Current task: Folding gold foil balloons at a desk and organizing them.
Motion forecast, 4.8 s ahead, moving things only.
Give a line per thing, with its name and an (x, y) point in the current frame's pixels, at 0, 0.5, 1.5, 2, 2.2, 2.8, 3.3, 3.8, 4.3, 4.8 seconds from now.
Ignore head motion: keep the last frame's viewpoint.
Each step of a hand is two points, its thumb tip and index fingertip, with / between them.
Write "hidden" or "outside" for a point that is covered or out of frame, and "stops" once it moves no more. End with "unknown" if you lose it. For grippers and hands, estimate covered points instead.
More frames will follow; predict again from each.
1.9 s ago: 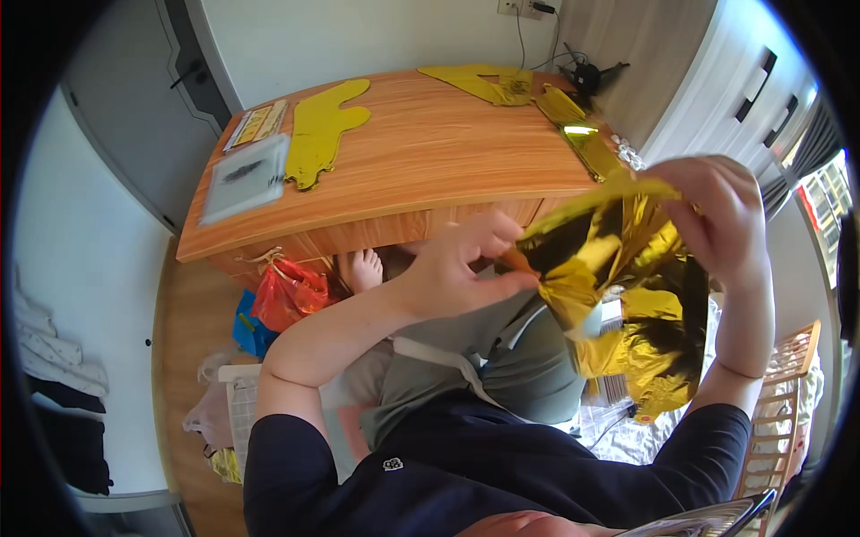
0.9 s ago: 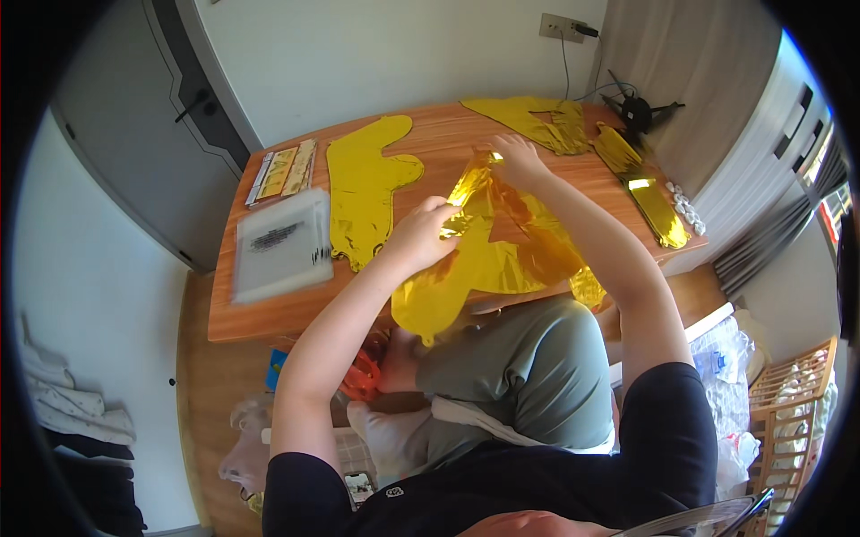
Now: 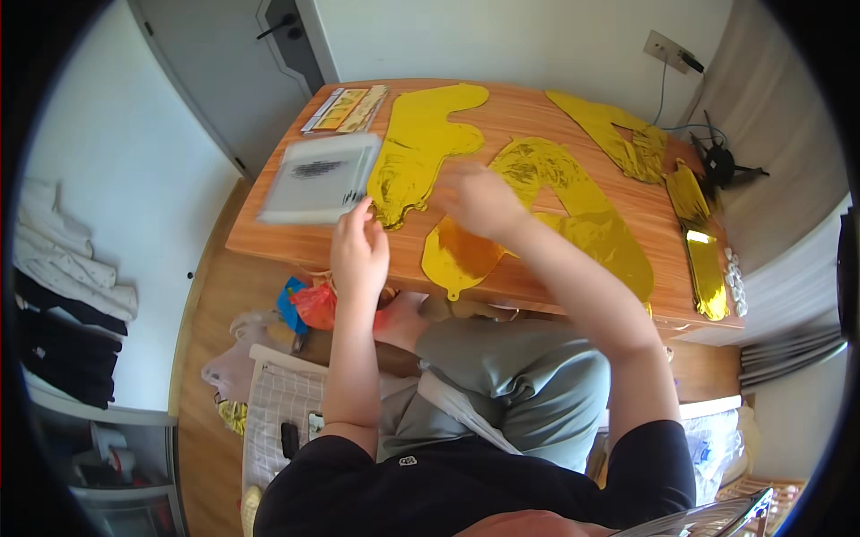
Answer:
gold foil letter F balloon: (419, 145) (424, 140) (426, 133) (487, 95) (515, 37) (582, 192) (575, 216) (563, 219) (556, 203) (556, 203)
left hand: (382, 224)/(369, 198) (402, 222)/(378, 195) (403, 224)/(380, 186) (402, 228)/(385, 193) (399, 228)/(383, 195) (398, 228)/(383, 198) (486, 251)/(493, 217) (499, 247)/(495, 210) (500, 241)/(494, 185) (567, 267)/(579, 218)
right hand: (447, 197)/(445, 183) (399, 210)/(402, 205) (406, 198)/(404, 194) (539, 76)/(541, 81) (588, 36)/(586, 31) (592, 292)/(585, 280) (568, 329)/(568, 299) (574, 291)/(579, 266) (570, 279)/(574, 257) (705, 297)/(711, 287)

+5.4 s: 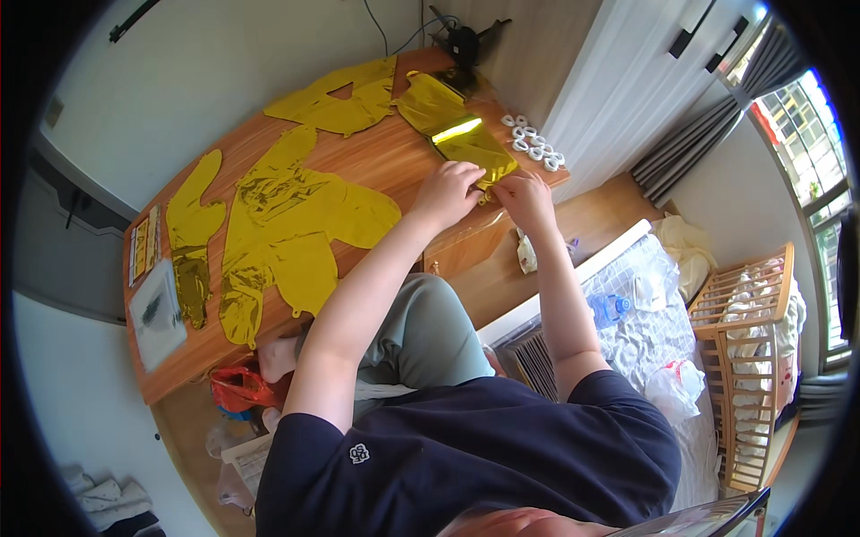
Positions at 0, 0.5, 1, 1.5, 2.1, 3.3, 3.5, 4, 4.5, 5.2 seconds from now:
long folded gold foil balloon: (457, 134) (461, 135) (459, 136) (464, 133) (463, 132) (458, 135) (464, 133) (470, 128) (471, 181) (392, 276)
left hand: (483, 193)/(485, 172) (478, 169)/(477, 166) (480, 175)/(477, 167) (482, 179)/(478, 163) (483, 182)/(479, 167) (480, 178)/(474, 162) (486, 176)/(479, 153) (474, 142)/(469, 135) (463, 250)/(482, 238) (337, 249)/(329, 212)
right hand: (500, 189)/(501, 185) (505, 182)/(507, 174) (505, 173)/(506, 170) (509, 164)/(511, 169) (509, 161)/(509, 161) (507, 176)/(510, 173) (509, 172)/(512, 168) (547, 145)/(526, 143) (504, 117)/(476, 114) (449, 311)/(439, 297)

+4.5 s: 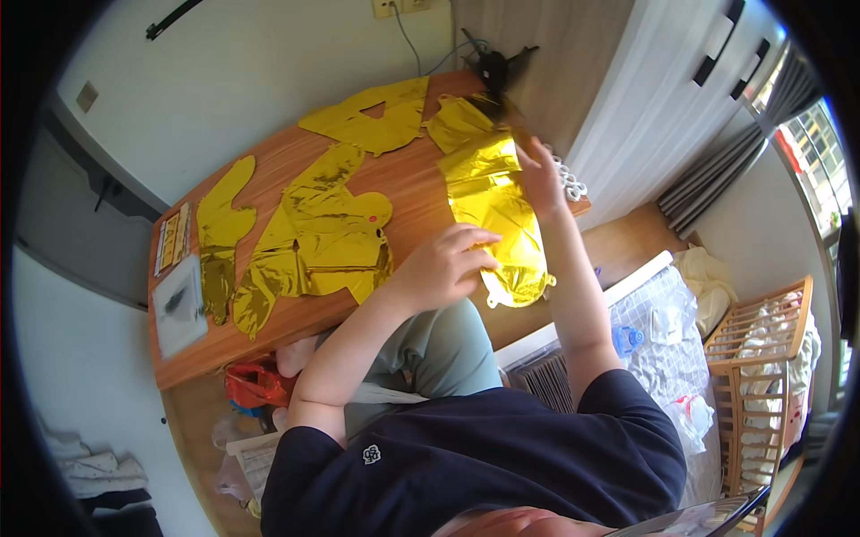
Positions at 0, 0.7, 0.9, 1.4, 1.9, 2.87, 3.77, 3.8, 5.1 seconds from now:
gold foil letter F balloon: (336, 222) (336, 222) (336, 222) (336, 222) (300, 249) (283, 249) (260, 254) stops
long folded gold foil balloon: (490, 208) (414, 294) (385, 297) (365, 300) (381, 316) (421, 265) (436, 281) (435, 281) (357, 318)
left hand: (478, 275)/(497, 265) (359, 263)/(354, 226) (359, 264)/(357, 242) (312, 283)/(314, 273) (285, 263)/(293, 256) (317, 251)/(300, 215) (299, 245)/(273, 219) (297, 245)/(272, 219) (313, 342)/(318, 331)
right hand: (527, 145)/(500, 140) (461, 332)/(452, 318) (439, 329)/(435, 325) (438, 319)/(434, 320) (446, 313)/(440, 314) (460, 308)/(458, 287) (454, 314)/(454, 287) (453, 315)/(453, 288) (402, 291)/(368, 294)

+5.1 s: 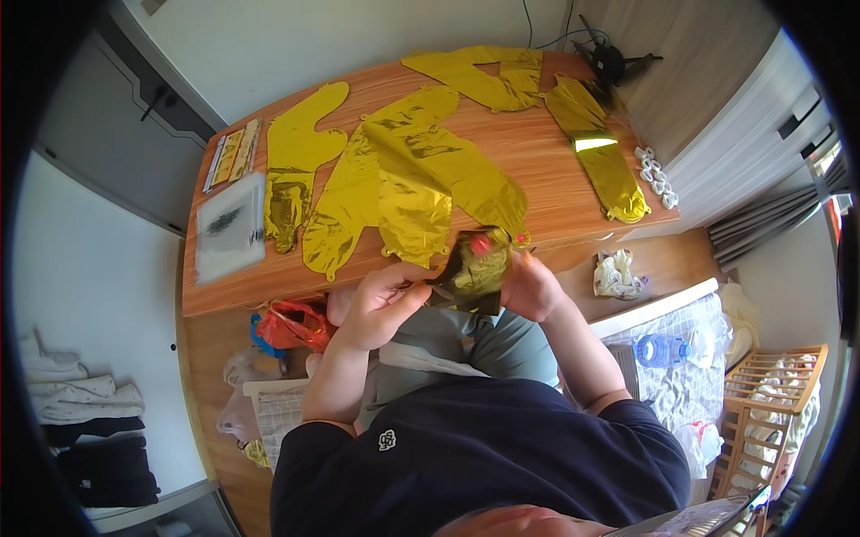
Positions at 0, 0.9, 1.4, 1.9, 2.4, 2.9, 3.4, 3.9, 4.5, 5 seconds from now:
gold foil letter F balloon: (410, 172) (410, 172) (410, 172) (410, 172) (460, 154) (424, 174) stops
long folded gold foil balloon: (473, 271) (462, 275) (461, 314) (455, 288) (494, 305) (501, 304) stops
left hand: (423, 289)/(430, 277) (420, 286)/(427, 269) (404, 330)/(410, 316) (378, 322)/(373, 298) (462, 205)/(456, 165) (417, 235)/(416, 176) (400, 190)/(391, 151) (396, 189)/(386, 150) stops
right hand: (527, 252)/(477, 248) (523, 239)/(465, 250) (488, 244)/(471, 249) (539, 276)/(539, 271) (516, 249)/(514, 247) (520, 249)/(516, 246) (523, 251)/(518, 249) unknown

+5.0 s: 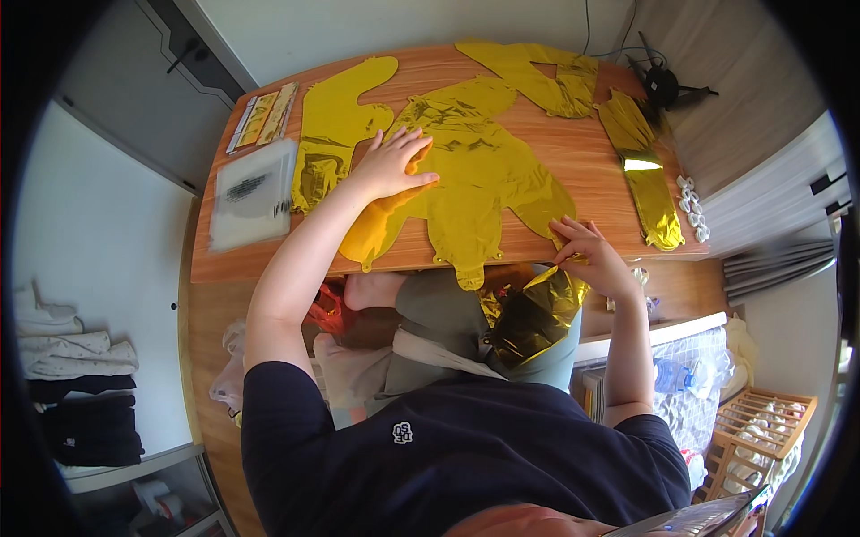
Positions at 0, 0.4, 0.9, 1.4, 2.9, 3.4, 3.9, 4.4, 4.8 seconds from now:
long folded gold foil balloon: (532, 316) (533, 316) (531, 315) (532, 315) (472, 230) (464, 185) (455, 181) stops

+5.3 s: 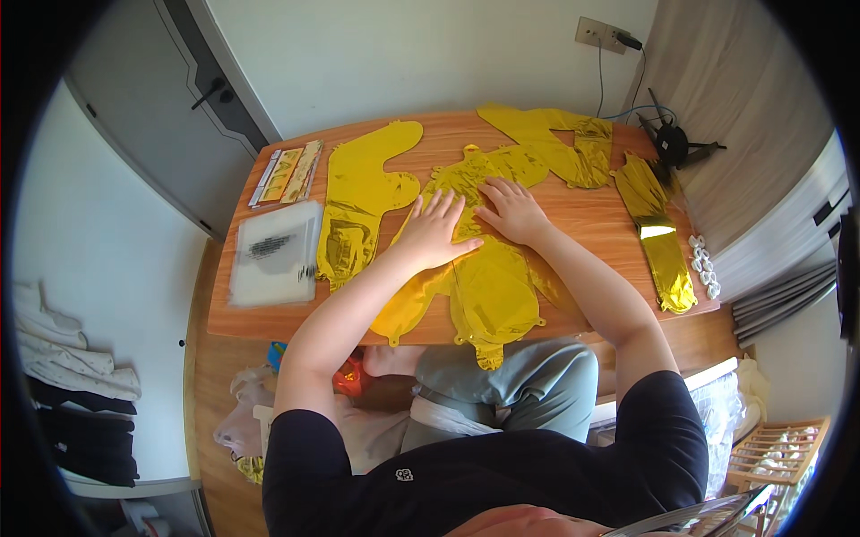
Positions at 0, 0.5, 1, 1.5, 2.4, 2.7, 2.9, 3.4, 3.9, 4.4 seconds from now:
left hand: (478, 244)/(459, 198) (475, 248)/(456, 197) (473, 246)/(454, 195) (479, 244)/(465, 198) (464, 211)/(446, 173) (462, 214)/(449, 183) (470, 234)/(455, 191) stops
right hand: (477, 210)/(484, 183) (480, 206)/(486, 176) (478, 213)/(485, 185) (479, 208)/(485, 183) (484, 198)/(486, 179) (484, 196)/(487, 178) (486, 196)/(488, 179) (489, 195)/(489, 180) (508, 171)/(496, 170) (598, 116)/(587, 120)

